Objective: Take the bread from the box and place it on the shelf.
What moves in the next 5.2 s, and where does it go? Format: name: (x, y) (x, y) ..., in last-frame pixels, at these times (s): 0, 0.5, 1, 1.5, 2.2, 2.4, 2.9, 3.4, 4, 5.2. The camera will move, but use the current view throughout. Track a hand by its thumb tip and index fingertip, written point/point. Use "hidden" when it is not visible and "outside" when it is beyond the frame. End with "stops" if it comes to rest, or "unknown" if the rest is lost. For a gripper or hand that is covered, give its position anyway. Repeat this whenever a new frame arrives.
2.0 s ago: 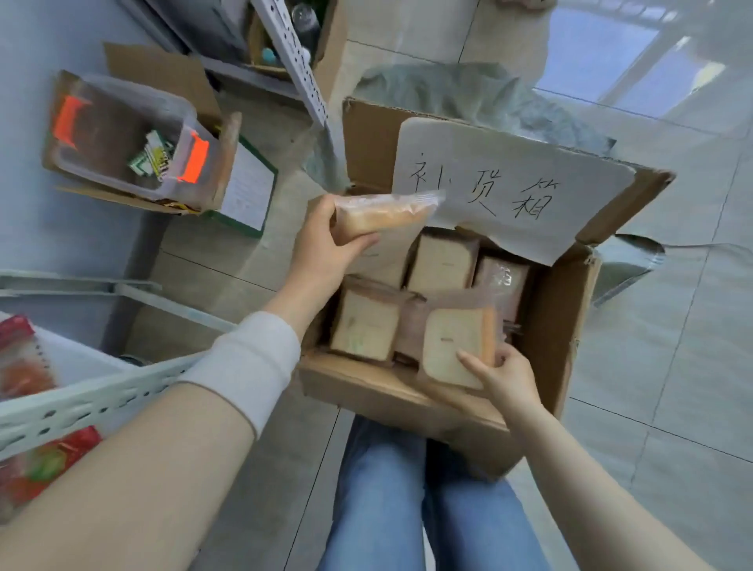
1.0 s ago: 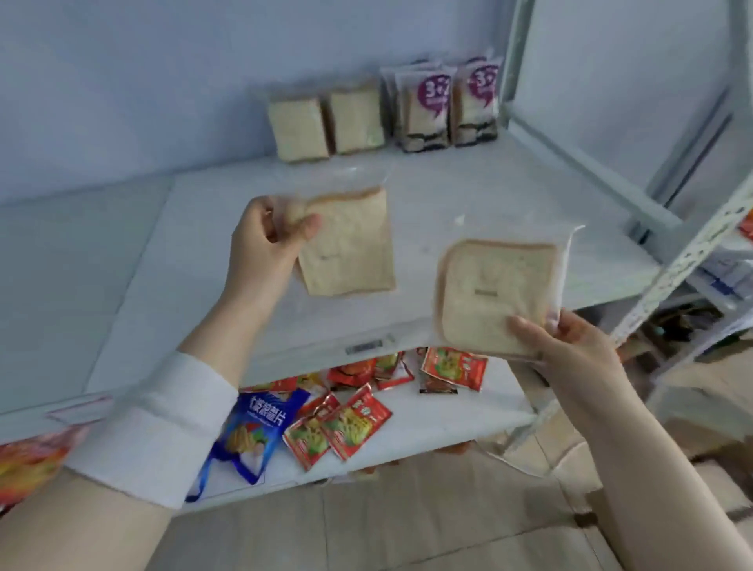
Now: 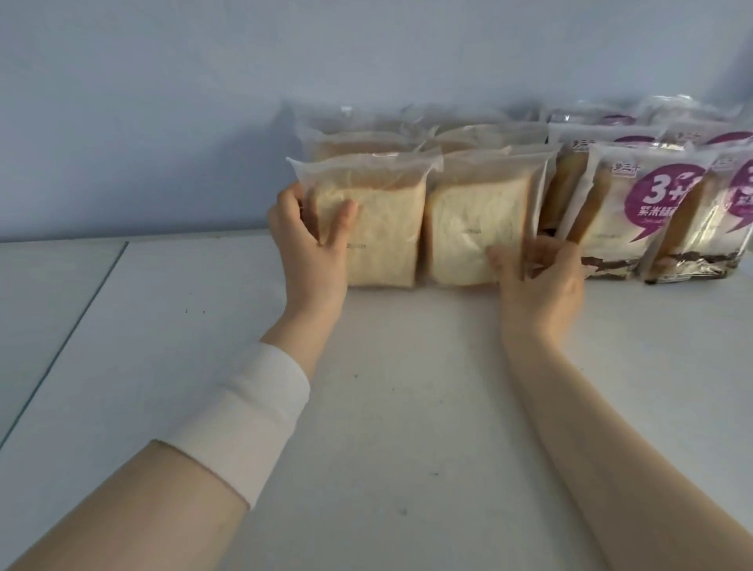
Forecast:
bagged white bread slice: (367, 228) (367, 203) stops
bagged white bread slice: (480, 225) (505, 209) stops
bagged white bread slice with green label: hidden hidden hidden hidden outside outside outside hidden (443, 421) (363, 211)
bagged white bread slice: outside outside outside outside outside outside outside hidden outside (529, 278)
left hand: (348, 204)/(315, 194) (419, 364)/(410, 284) unknown
right hand: (494, 245)/(526, 245) (592, 437)/(643, 364) unknown

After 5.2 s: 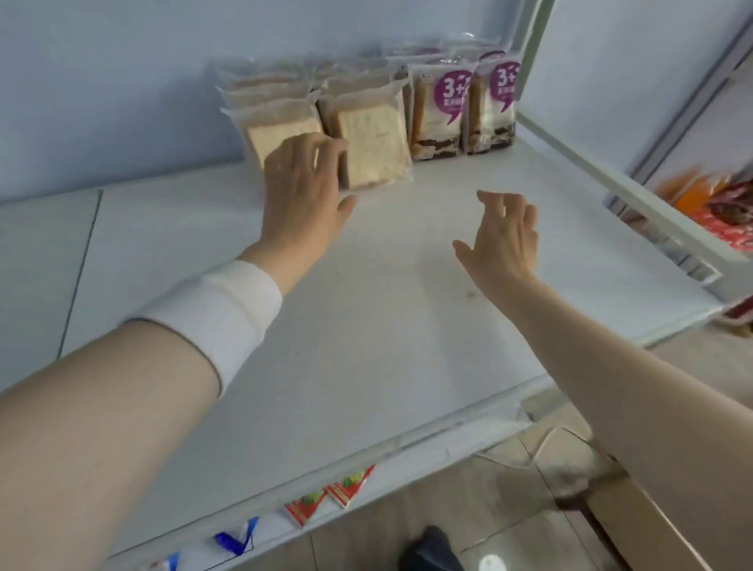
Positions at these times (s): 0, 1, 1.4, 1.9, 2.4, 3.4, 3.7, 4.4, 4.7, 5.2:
bagged white bread slice: (692, 472) (692, 472) (695, 476) (697, 488) (750, 465) (332, 223) (307, 168) (301, 158) stops
bagged white bread slice: hidden (659, 507) (659, 507) (684, 529) outside (471, 216) (390, 157) (378, 155) stops
left hand: (350, 194)/(335, 138) outside (701, 481)/(686, 445) (709, 486)/(686, 459) outside/(725, 427) (305, 202)/(298, 196) (288, 152)/(269, 148) (320, 175)/(286, 125) (560, 298)/(573, 251) outside
right hand: (458, 236)/(482, 187) outside (676, 519)/(682, 528) (681, 532)/(687, 541) outside (476, 253)/(479, 238) (394, 182)/(404, 166) (440, 218)/(471, 166) (679, 347)/(684, 291) outside

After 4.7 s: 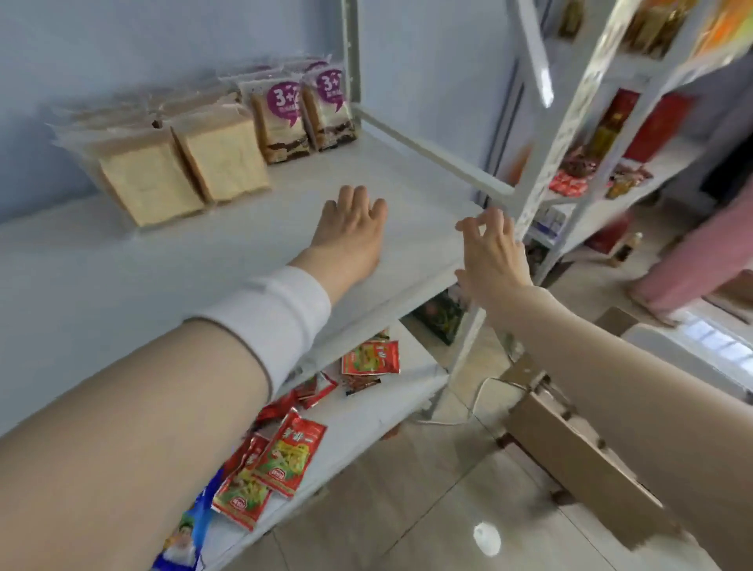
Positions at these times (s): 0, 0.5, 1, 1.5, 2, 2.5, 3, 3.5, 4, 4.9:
bagged purple marbled bread slice: (613, 408) (613, 408) (613, 408) (607, 414) (643, 404) (674, 344) (328, 314) outside outside outside
bagged purple marbled bread slice: (647, 440) (647, 440) (647, 440) (642, 441) (675, 438) (730, 401) (484, 291) (111, 240) (21, 193) (7, 175)
left hand: (373, 244)/(376, 206) (682, 444)/(678, 411) (643, 429)/(634, 412) (610, 413)/(585, 390) (637, 412)/(626, 397) (657, 337)/(653, 326) (291, 294)/(282, 294) outside outside outside
right hand: (466, 261)/(461, 220) outside (678, 456)/(686, 453) (633, 448)/(655, 463) (667, 440)/(679, 452) (738, 422)/(728, 412) (493, 321)/(490, 307) (134, 265)/(153, 242) (38, 212)/(65, 194) (47, 236)/(42, 190)

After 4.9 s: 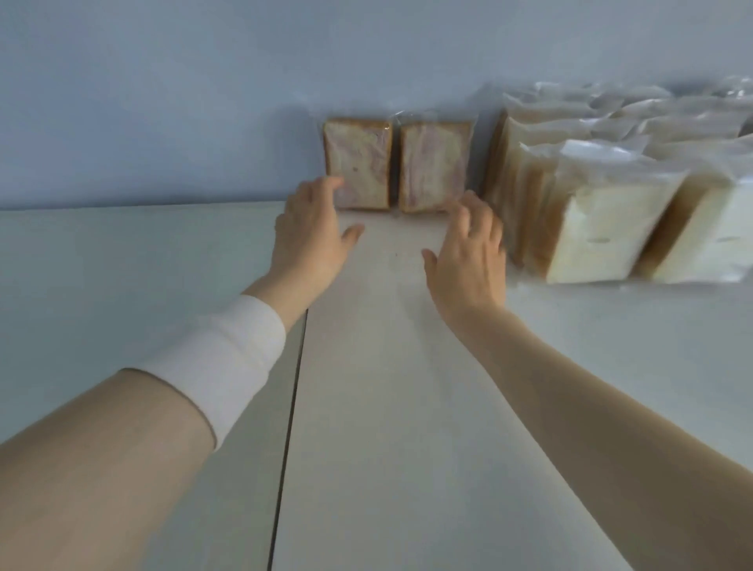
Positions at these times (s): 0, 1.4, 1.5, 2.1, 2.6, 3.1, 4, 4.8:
bagged purple marbled bread slice: outside outside outside outside outside hidden (510, 380) (360, 177)
bagged purple marbled bread slice: outside outside outside outside outside outside (670, 389) (439, 182)
left hand: (359, 222)/(333, 178) outside outside outside outside outside (427, 309)/(404, 286) (343, 162)/(316, 153)

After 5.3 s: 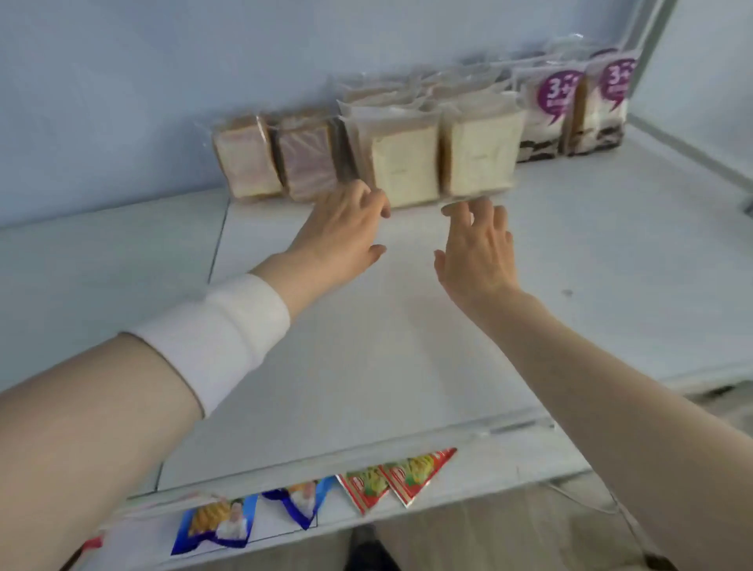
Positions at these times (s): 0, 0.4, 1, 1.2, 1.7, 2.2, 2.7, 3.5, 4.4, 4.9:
bagged purple marbled bread slice: outside outside outside outside outside outside outside (235, 335) (251, 184) (222, 187)
bagged purple marbled bread slice: hidden hidden outside outside outside outside outside (404, 331) (319, 181) (317, 178)
left hand: (385, 242)/(382, 204) outside outside outside outside outside outside (197, 290)/(184, 279) (238, 160)/(213, 166) (461, 292)/(465, 243)
right hand: (443, 245)/(448, 202) outside outside outside outside outside outside (405, 368)/(431, 365) (317, 197)/(355, 164) (556, 353)/(590, 294)

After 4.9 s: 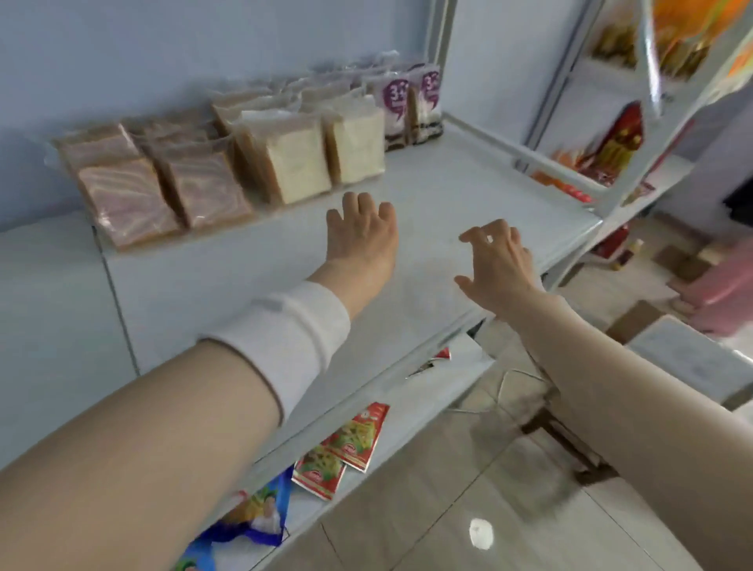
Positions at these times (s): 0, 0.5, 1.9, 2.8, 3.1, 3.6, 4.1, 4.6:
bagged purple marbled bread slice: (596, 372) (596, 372) (599, 380) (685, 332) (681, 267) (189, 302) (156, 236) (150, 245)
bagged purple marbled bread slice: (621, 401) (621, 401) (621, 401) (728, 360) (715, 300) (315, 255) (220, 203) (213, 200)
left hand: (386, 248)/(378, 211) (693, 393)/(681, 356) (605, 382)/(588, 352) (684, 316)/(666, 310) (667, 249)/(641, 240) (169, 280)/(129, 279) (132, 216)/(98, 224) (313, 209)/(292, 165)
right hand: (456, 272)/(463, 229) outside (619, 407)/(631, 421) (718, 376)/(714, 375) (690, 325)/(677, 317) (328, 276)/(331, 263) (245, 219)/(271, 208) (391, 247)/(402, 208)

